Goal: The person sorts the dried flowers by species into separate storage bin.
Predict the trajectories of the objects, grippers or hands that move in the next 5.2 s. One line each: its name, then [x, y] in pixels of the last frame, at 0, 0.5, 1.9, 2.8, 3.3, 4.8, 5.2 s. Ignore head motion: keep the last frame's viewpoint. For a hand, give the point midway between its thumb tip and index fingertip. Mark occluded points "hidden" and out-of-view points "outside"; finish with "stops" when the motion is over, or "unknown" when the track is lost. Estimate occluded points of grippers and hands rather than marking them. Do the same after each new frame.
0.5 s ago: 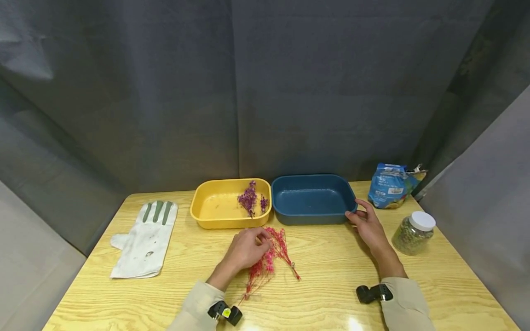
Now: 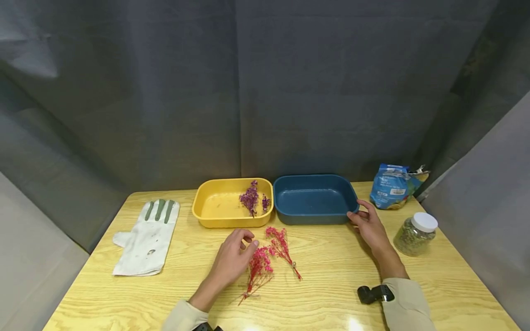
bushy pink dried flower sprig: [262, 264] [262, 264] [258, 253] [255, 253] [252, 246] [270, 210] [275, 196]
left hand: [264, 237] [262, 255] [259, 270] [262, 274] [263, 267] [278, 223] [282, 208]

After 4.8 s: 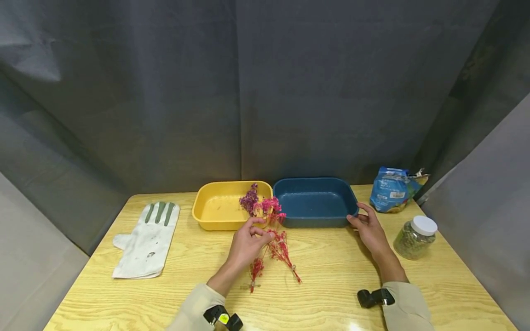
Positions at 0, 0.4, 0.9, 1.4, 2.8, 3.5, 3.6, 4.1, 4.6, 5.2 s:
bushy pink dried flower sprig: [270, 212] [275, 199] [280, 191] [284, 187] [297, 197] stops
left hand: [278, 226] [281, 211] [285, 201] [290, 195] [278, 236] [263, 253] [262, 257] [264, 273] [260, 271] [261, 261]

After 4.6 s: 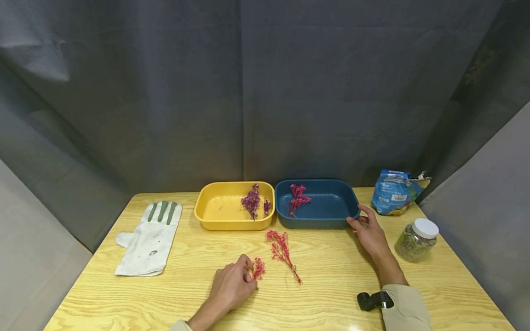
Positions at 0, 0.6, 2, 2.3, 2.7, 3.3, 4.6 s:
small pink dried flower sprig: [258, 270] [259, 264] [279, 223] [282, 212] [285, 203] [290, 197] [285, 207]
left hand: [261, 271] [262, 261] [284, 225] [288, 214] [291, 204] [294, 200] [290, 216]

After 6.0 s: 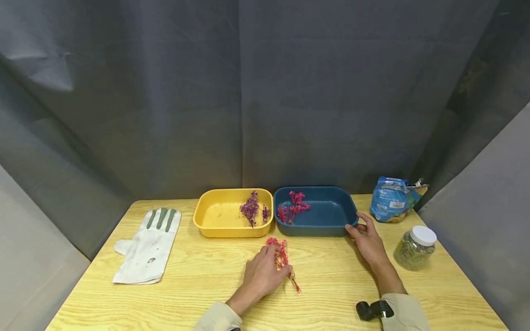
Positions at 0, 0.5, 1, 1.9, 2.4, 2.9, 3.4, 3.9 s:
long-stemmed pink dried flower sprig: [282, 259] [281, 260] [279, 260] [277, 246] [276, 240] [277, 225] [287, 214] [291, 200]
left hand: [292, 256] [288, 262] [283, 261] [280, 250] [280, 245] [282, 231] [290, 215] [295, 200]

